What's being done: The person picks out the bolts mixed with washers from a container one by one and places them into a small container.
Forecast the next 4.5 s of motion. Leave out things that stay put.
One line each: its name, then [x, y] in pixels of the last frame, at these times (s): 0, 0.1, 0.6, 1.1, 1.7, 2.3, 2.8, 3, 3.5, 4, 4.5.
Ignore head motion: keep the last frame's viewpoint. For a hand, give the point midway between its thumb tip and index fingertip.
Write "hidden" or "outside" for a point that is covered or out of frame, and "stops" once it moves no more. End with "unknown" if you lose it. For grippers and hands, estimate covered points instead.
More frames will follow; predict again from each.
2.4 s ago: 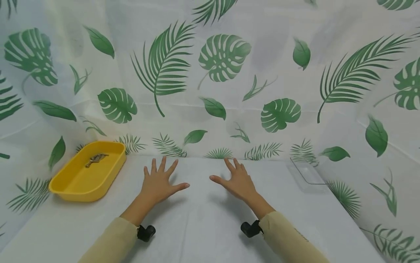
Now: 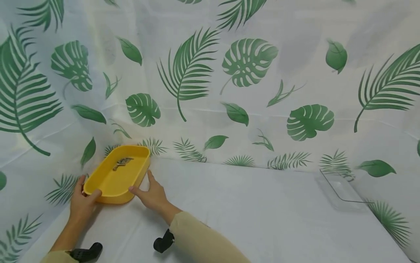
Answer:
yellow plastic tray: [118, 174] [119, 174] [122, 175] [127, 177] [141, 178] [151, 179] [161, 180] [165, 180] [177, 182] [186, 183] [195, 183]
left hand: [99, 182] [100, 182] [107, 182] [114, 183] [129, 183] [138, 184] [151, 183] [155, 183] [167, 182] [177, 184] [186, 185]
right hand: [147, 177] [145, 178] [141, 180] [151, 181] [166, 180] [179, 181] [190, 182] [194, 183] [206, 184] [216, 187] [226, 188]

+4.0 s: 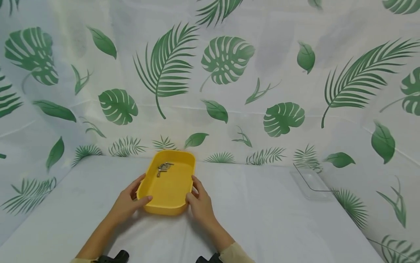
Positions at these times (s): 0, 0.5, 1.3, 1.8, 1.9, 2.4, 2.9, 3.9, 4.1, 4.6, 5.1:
yellow plastic tray: [167, 182] [176, 182] [200, 182] [215, 182] [218, 182] [227, 182] stops
left hand: [157, 184] [167, 184] [192, 184] [207, 184] [210, 185] [220, 185] [215, 174] stops
right hand: [197, 184] [207, 184] [231, 183] [246, 184] [248, 184] [257, 182] [257, 182] [260, 173] [257, 167] [240, 159] [227, 161]

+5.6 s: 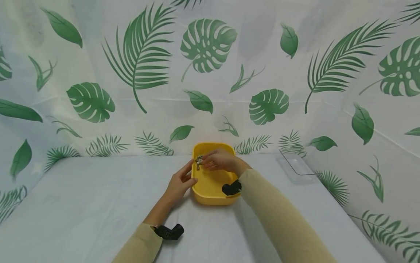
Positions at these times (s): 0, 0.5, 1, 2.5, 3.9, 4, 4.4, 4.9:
small metal bolt: [198, 167] [198, 167] hidden [205, 164] [259, 153] [262, 152] [270, 153] [281, 151]
right hand: [210, 160] [206, 166] [204, 167] [211, 164] [265, 153] [268, 152] [276, 152] [287, 150]

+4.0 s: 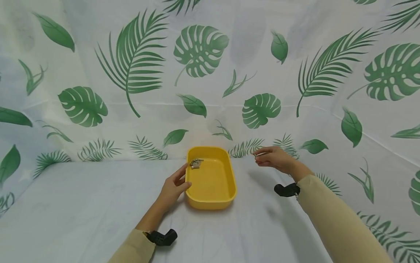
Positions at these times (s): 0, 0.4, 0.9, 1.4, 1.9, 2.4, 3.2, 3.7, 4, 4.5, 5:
small metal bolt: [254, 155] [262, 156] [274, 154] [279, 154] [281, 160] [280, 162] [279, 164] [278, 165] stops
right hand: [261, 155] [269, 155] [280, 153] [286, 154] [288, 160] [287, 163] [287, 165] [286, 165] [286, 165] [288, 162] [287, 155]

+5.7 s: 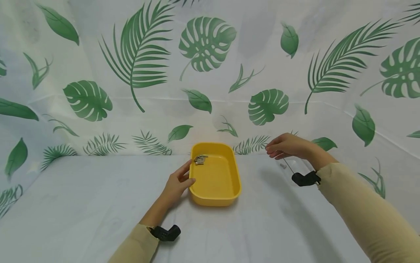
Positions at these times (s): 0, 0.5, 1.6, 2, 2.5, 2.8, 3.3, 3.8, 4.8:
small metal bolt: [199, 163] [199, 163] [199, 163] [199, 163] [199, 163] [199, 163] [199, 163] [197, 172] [198, 174]
right hand: [272, 150] [250, 149] [215, 154] [211, 157] [208, 161] [209, 160] [209, 161] [207, 165] [208, 171]

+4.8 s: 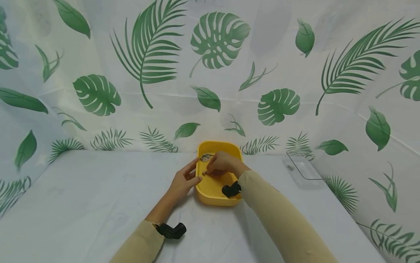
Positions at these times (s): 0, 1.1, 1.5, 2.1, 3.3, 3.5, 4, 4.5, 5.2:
small metal bolt: [205, 173] [202, 166] [202, 166] [203, 163] [235, 149] [242, 149] [264, 150] [283, 153] [295, 160]
right hand: [214, 170] [209, 163] [208, 163] [211, 163] [240, 148] [248, 148] [270, 149] [288, 151] [300, 157]

